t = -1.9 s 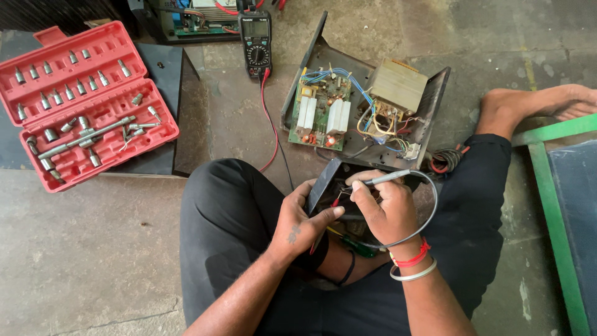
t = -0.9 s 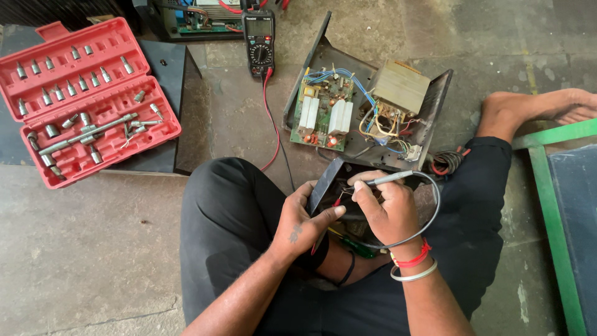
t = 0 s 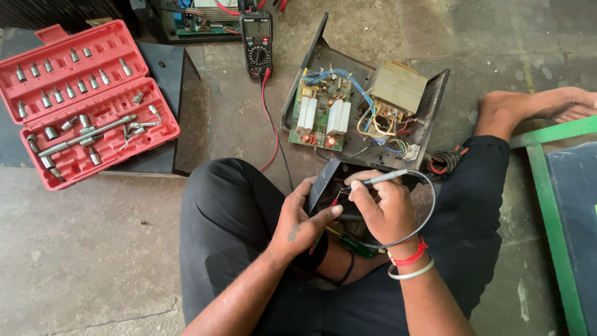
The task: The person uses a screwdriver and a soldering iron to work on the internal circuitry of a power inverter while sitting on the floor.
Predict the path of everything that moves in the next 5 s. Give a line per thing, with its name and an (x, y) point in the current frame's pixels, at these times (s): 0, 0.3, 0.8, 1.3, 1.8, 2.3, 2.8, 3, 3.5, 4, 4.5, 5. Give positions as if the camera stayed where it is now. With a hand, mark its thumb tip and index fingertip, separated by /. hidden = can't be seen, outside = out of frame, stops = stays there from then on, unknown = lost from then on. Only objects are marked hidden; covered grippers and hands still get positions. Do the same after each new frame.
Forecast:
black inverter front panel: (342, 189) (341, 190) (358, 184) (358, 164) (350, 153) (248, 124) (344, 160) (382, 143) (376, 145) (428, 207) (473, 245) (399, 219)
small brown circuit board with wires: hidden hidden (386, 184) (371, 164) (357, 148) (253, 119) (354, 158) (385, 143) (378, 146) (385, 170) (391, 194) (398, 217)
gray multimeter probe with black lead: (381, 178) (377, 180) (456, 197) (439, 220) (355, 231) (358, 246) (362, 243) (363, 241) (366, 238) (361, 228) (357, 219) (357, 219)
red-tipped multimeter probe: (333, 203) (331, 204) (316, 200) (301, 199) (326, 197) (346, 227) (393, 217) stops
left hand: (341, 209)/(332, 181) (338, 210)/(332, 180) (336, 202)/(333, 186) (320, 192)/(321, 181) (290, 174)/(305, 170) (185, 178)/(202, 161) (277, 199)/(297, 178) (294, 180)/(317, 163) (291, 176)/(316, 162) (381, 277)/(386, 210) (414, 330)/(438, 295) (373, 232)/(385, 204)
right hand: (355, 183)/(350, 181) (354, 185)/(351, 182) (442, 183)/(435, 168) (454, 197)/(453, 187) (363, 229)/(370, 213) (362, 240)/(359, 231) (475, 214)/(466, 192) (452, 214)/(444, 201) (372, 241)/(358, 219) (466, 214)/(437, 188) (420, 214)/(402, 219) (427, 206)/(422, 195)

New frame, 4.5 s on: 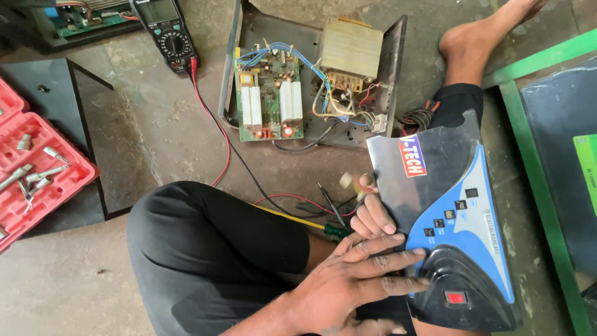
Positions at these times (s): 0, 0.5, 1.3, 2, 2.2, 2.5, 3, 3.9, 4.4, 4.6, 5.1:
black inverter front panel: (446, 219) (364, 205) (235, 176) (261, 135) (242, 157) (274, 146) (258, 143) (228, 129) (225, 109) (220, 111) (229, 107)
small brown circuit board with wires: (349, 180) (362, 203) (228, 174) (255, 134) (238, 154) (270, 146) (252, 142) (225, 141) (223, 143) (215, 145) (221, 144)
yellow screwdriver with green handle: (312, 224) (312, 224) (312, 224) (312, 224) (320, 224) (296, 220) (341, 218) (324, 242) (331, 235) (341, 232) (326, 231)
left hand: (395, 331)/(414, 289) (330, 242)/(342, 197) (216, 175)/(223, 153) (242, 165)/(252, 117) (248, 190)/(238, 142) (261, 165)/(266, 141) (255, 163)/(250, 136) (233, 149)/(224, 136) (220, 157)/(211, 137) (209, 158)/(201, 134) (211, 156)/(208, 139)
right hand: (387, 189)/(368, 201) (393, 178)/(387, 166) (438, 202)/(446, 193) (457, 187)/(454, 184) (342, 230)/(342, 228) (304, 217)/(307, 214) (344, 225)/(353, 217) (387, 273)/(376, 244) (403, 272)/(393, 241) (413, 269)/(397, 232) (379, 270)/(373, 236)

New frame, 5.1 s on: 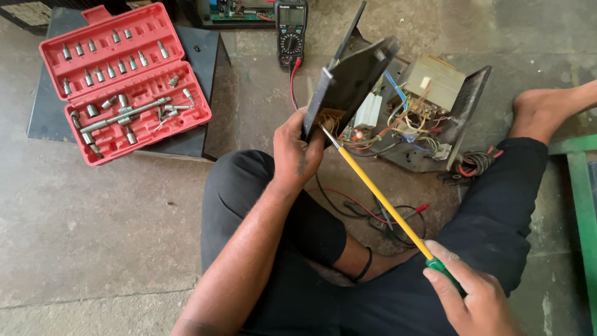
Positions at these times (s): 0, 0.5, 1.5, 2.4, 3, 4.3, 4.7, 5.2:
black inverter front panel: (349, 91) (351, 92) (353, 95) (354, 96) (357, 97) (347, 93) (345, 92) (341, 104)
yellow screwdriver with green handle: (396, 217) (404, 221) (414, 217) (416, 210) (423, 211) (417, 208) (407, 202) (420, 190)
left hand: (319, 126)/(322, 112) (324, 126)/(323, 108) (329, 127)/(329, 108) (331, 133)/(329, 110) (334, 134)/(330, 108) (324, 126)/(318, 102) (324, 131)/(318, 102) (332, 128)/(324, 107)
right hand: (430, 274)/(432, 242) (461, 267)/(430, 247) (455, 275)/(457, 248) (466, 272)/(470, 249) (472, 269)/(481, 241) (458, 262)/(471, 239) (440, 254)/(451, 226) (442, 215)/(473, 211)

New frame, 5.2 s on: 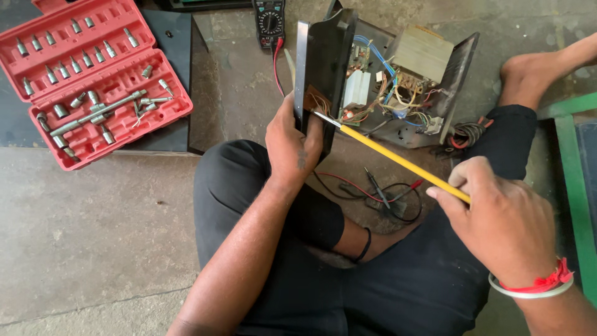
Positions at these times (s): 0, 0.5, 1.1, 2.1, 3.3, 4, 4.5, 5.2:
black inverter front panel: (324, 84) (309, 92) (277, 100) (267, 91) (275, 55) (281, 55) (299, 54) (309, 47)
small brown circuit board with wires: (318, 100) (309, 96) (267, 88) (261, 82) (274, 69) (278, 70) (287, 78) (293, 79)
yellow screwdriver with green handle: (410, 168) (405, 195) (404, 205) (402, 207) (369, 181) (369, 183) (383, 177) (381, 178)
left hand: (317, 111)/(306, 89) (311, 100)/(307, 90) (261, 88)/(267, 85) (258, 85)/(260, 79) (284, 79)/(276, 66) (289, 84)/(281, 70) (291, 88)/(285, 72) (290, 86)/(286, 74)
right hand: (434, 192)/(464, 185) (429, 240)/(428, 237) (405, 233)/(394, 230) (427, 264)/(420, 225) (390, 236)/(388, 199) (395, 233)/(383, 207) (415, 234)/(415, 197) (417, 224)/(396, 216)

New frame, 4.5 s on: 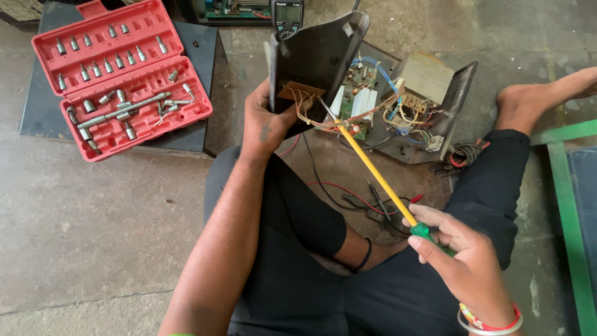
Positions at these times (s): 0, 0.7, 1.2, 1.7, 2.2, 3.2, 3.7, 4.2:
black inverter front panel: (312, 70) (323, 65) (313, 64) (329, 68) (336, 74) (263, 47) (263, 51) (267, 52)
small brown circuit board with wires: (300, 91) (306, 93) (301, 94) (315, 96) (318, 103) (269, 77) (271, 79) (274, 82)
yellow screwdriver with green handle: (386, 187) (383, 188) (381, 184) (386, 183) (387, 180) (355, 157) (359, 162) (363, 173)
left hand: (303, 101)/(299, 86) (303, 99)/(300, 87) (305, 101)/(303, 86) (313, 101)/(305, 87) (318, 104)/(310, 86) (278, 82)/(264, 69) (280, 83)/(267, 69) (283, 87)/(270, 74)
right hand: (415, 241)/(415, 206) (417, 232)/(398, 225) (413, 229)/(403, 210) (415, 228)/(412, 210) (414, 231)/(416, 209) (384, 210)/(390, 190) (397, 213)/(391, 196) (404, 215)/(377, 207)

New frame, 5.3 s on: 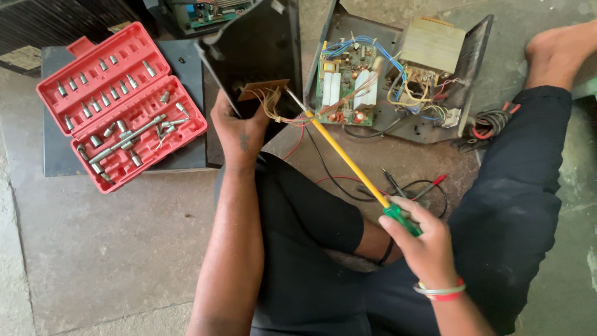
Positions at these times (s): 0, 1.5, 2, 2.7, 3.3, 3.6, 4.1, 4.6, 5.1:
black inverter front panel: (257, 65) (266, 62) (251, 56) (242, 62) (247, 72) (258, 87) (265, 83) stops
small brown circuit board with wires: (263, 90) (267, 78) (261, 71) (261, 71) (285, 100) (310, 128) (307, 136) (297, 147) (293, 151)
yellow screwdriver with green handle: (354, 168) (343, 144) (345, 161) (349, 174) stops
left hand: (272, 94)/(257, 82) (266, 85)/(254, 76) (258, 79)/(251, 72) (266, 84)/(256, 76) (251, 92)/(252, 80) (255, 101)/(255, 87) (259, 103)/(256, 86) (256, 105)/(253, 86) (253, 104)/(253, 88)
right hand: (395, 214)/(392, 198) (353, 161)/(365, 157) (353, 170)/(363, 163) (292, 99)/(294, 73) (302, 107)/(305, 99) (320, 137)/(325, 132) (326, 133)/(330, 127) (331, 134)/(321, 124) (346, 147)/(336, 137)

